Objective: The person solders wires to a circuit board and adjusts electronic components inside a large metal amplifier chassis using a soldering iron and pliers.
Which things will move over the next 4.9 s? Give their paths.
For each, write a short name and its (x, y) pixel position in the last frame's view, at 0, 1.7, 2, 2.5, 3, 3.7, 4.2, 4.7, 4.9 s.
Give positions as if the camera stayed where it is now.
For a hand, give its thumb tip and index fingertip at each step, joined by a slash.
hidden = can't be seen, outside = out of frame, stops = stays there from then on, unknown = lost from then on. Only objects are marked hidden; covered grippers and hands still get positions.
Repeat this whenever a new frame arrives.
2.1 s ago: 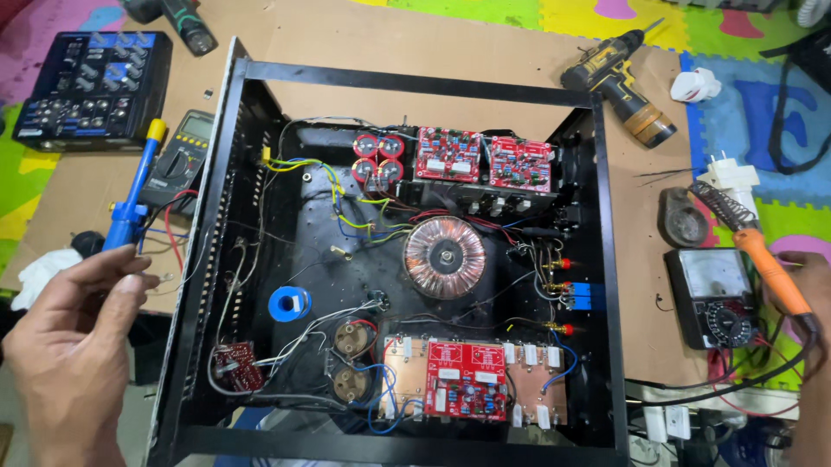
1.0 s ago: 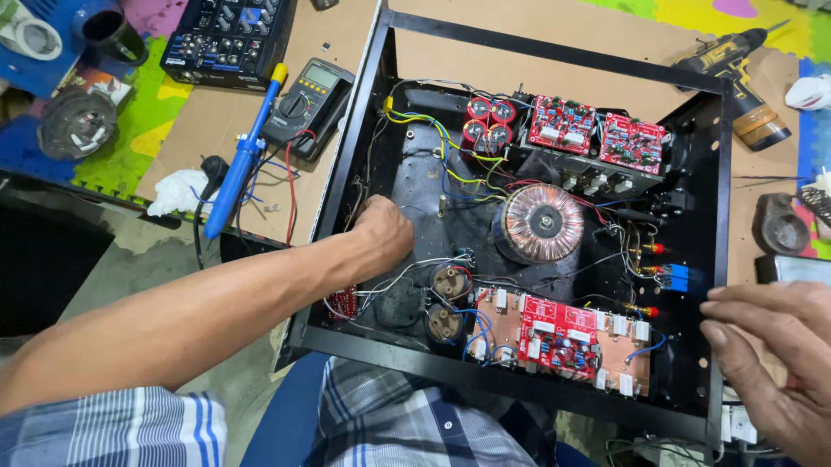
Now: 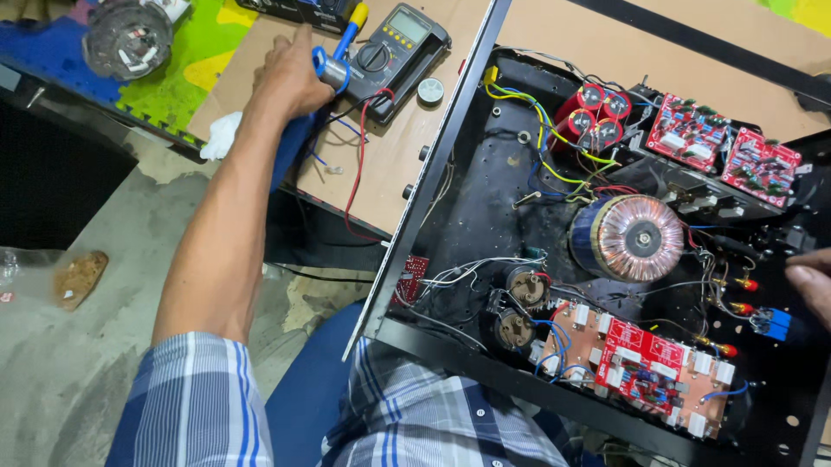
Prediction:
black metal amplifier chassis: (610, 240) (617, 167) (660, 236) (696, 229) (669, 204) (635, 173) (613, 181) (592, 186) (616, 183)
left hand: (321, 88)/(310, 39) (336, 215)/(370, 180) (378, 148)/(409, 137) (481, 5)/(458, 58) outside outside outside (377, 153)/(386, 125) (398, 209)/(396, 178)

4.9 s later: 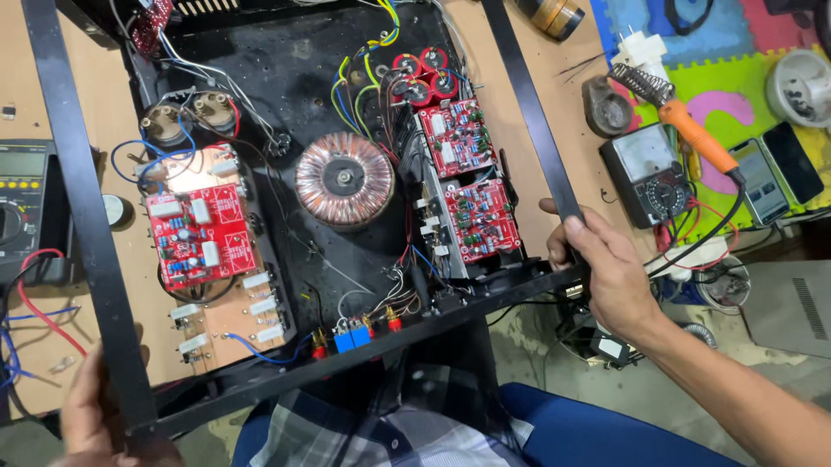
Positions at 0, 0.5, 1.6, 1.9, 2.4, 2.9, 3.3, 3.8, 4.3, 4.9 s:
black metal amplifier chassis: (325, 175) (328, 168) (320, 164) (322, 163) (317, 157) (326, 167) stops
small red circuit board: (483, 221) (483, 221) (483, 221) (483, 221) (483, 221) (483, 221) (483, 221) (483, 216) (497, 210) (524, 202)
left hand: (83, 404)/(94, 346) (117, 402)/(120, 338) unknown
right hand: (573, 217)/(544, 202) (572, 215)/(544, 199) (563, 176)/(552, 185) (529, 147)/(523, 139) (541, 104)/(532, 112) (529, 176)/(518, 175) (530, 206)/(525, 160) (491, 266)/(457, 180) (499, 254)/(463, 168) (526, 238)/(515, 161)

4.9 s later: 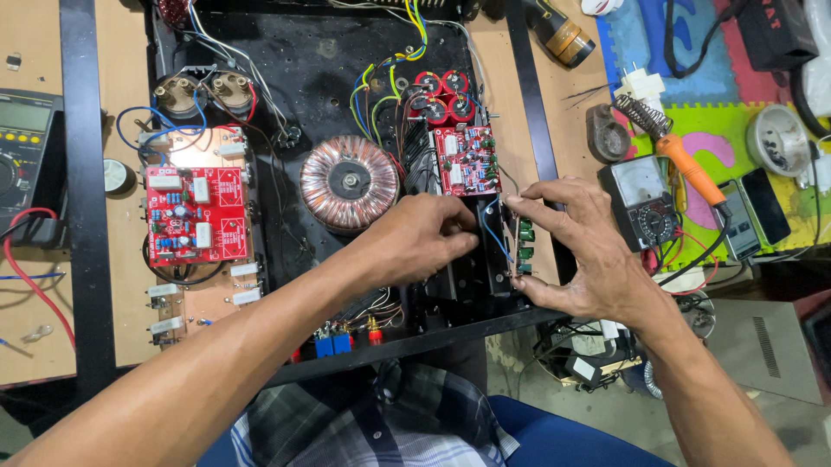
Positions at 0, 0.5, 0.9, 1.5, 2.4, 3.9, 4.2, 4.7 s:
small red circuit board: (517, 241) (521, 237) (526, 229) (520, 227) (517, 234) (497, 252) stops
left hand: (475, 242)/(476, 235) (493, 256)/(490, 261) (503, 270)/(508, 248) (502, 270)/(504, 239) (474, 256)/(500, 238) (465, 267)/(489, 219) (453, 258)/(480, 224) (475, 271)/(461, 250)
right hand: (514, 277)/(516, 202) (518, 274)/(528, 200) (521, 264)/(539, 186) (499, 254)/(543, 193) (535, 252)/(560, 213) (512, 326)/(520, 289) (513, 324)/(520, 295) (506, 334)/(509, 294)

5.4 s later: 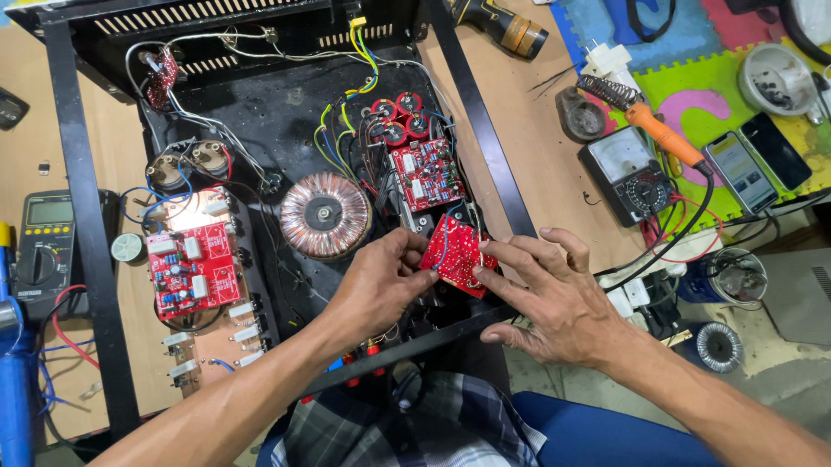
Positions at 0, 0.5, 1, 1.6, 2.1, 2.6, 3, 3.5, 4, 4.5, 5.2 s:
blue solder wire spool: (6, 315) (6, 315) (6, 315) (6, 315) (6, 315) (6, 315) (6, 315) (6, 315) (6, 315) outside hidden
small red circuit board: (458, 256) (460, 255) (462, 251) (463, 252) (455, 259) (458, 264) (456, 268) (470, 254) (505, 244) (474, 260) (474, 260)
orange soldering iron: (651, 123) (651, 123) (651, 123) (651, 123) (651, 123) (661, 122) (682, 165) (541, 209) (538, 200) (525, 220) (538, 221)
left hand: (433, 276)/(434, 258) (428, 276)/(433, 256) (449, 280)/(434, 249) (447, 282)/(432, 251) (447, 283)/(433, 253) (452, 287)/(441, 255) (445, 290)/(429, 258) (452, 281)/(427, 249) (262, 359)/(264, 309) (15, 290)/outside (252, 108)/(236, 116)
right hand: (479, 336)/(477, 269) (480, 336)/(473, 275) (485, 335)/(483, 269) (494, 321)/(492, 271) (725, 175)/(706, 165) (695, 135)/(665, 135) (691, 171)/(699, 161) (532, 264)/(545, 220) (553, 237)/(529, 215) (515, 258)/(513, 227) (524, 261)/(525, 234)

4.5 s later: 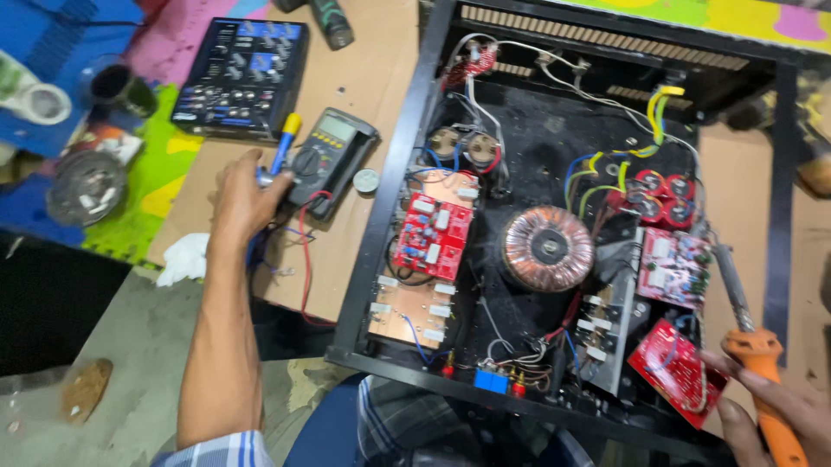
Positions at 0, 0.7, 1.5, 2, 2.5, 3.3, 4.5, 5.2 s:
blue solder wire spool: (269, 178) hidden hidden (555, 165) stops
small red circuit board: (678, 371) (678, 371) (677, 376) (672, 375) (668, 371) (644, 342) (657, 360) (655, 341)
orange soldering iron: (758, 367) (828, 396) (819, 375) (757, 365) (775, 366) (824, 357) (796, 324) (791, 318)
left hand: (288, 175)/(260, 153) (567, 137)/(543, 136) (681, 172)/(659, 173) (650, 378)/(662, 372) (665, 390)/(637, 367) (620, 327)/(621, 311) (652, 376)/(631, 340) (635, 314)/(657, 308)
right hand: (729, 399)/(748, 370) (780, 424)/(806, 401) (742, 408)/(804, 384) (700, 414)/(750, 380) (724, 407)/(759, 375) (767, 392)/(815, 363) (734, 364)/(782, 333) (737, 359)/(781, 324)

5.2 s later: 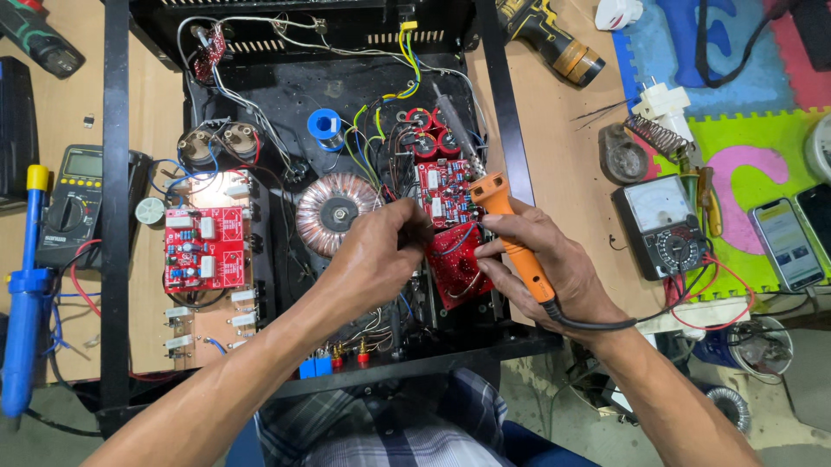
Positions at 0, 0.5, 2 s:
small red circuit board: (458, 263) (456, 264) (441, 267)
orange soldering iron: (497, 208) (473, 203) (429, 194)
right hand: (483, 259)/(487, 216) (461, 246)/(449, 218) (428, 240)/(407, 214)

